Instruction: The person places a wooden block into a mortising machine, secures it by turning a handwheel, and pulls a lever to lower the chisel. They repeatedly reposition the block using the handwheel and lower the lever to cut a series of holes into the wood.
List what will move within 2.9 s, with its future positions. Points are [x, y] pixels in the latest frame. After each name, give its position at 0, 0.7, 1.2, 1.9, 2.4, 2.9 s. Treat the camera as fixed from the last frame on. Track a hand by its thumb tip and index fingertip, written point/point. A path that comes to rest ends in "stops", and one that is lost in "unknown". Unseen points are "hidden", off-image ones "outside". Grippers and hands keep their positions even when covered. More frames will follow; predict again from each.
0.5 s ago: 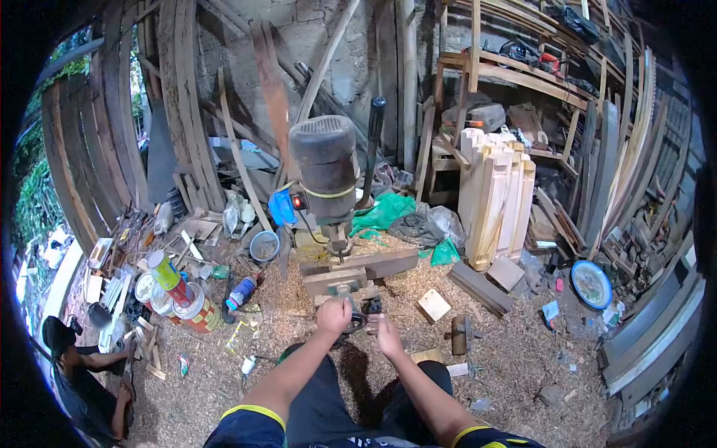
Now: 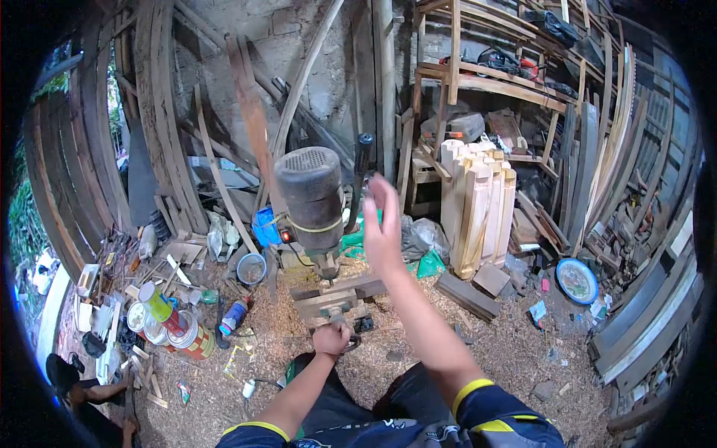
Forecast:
black machine lever: [360, 177] [356, 177] [355, 184] [350, 169] [351, 176] [358, 210]
right hand: [367, 200]/[373, 181] [357, 125]/[350, 143] [350, 128]/[355, 150] [341, 102]/[344, 118] [344, 104]/[348, 120] [367, 173]/[371, 199]

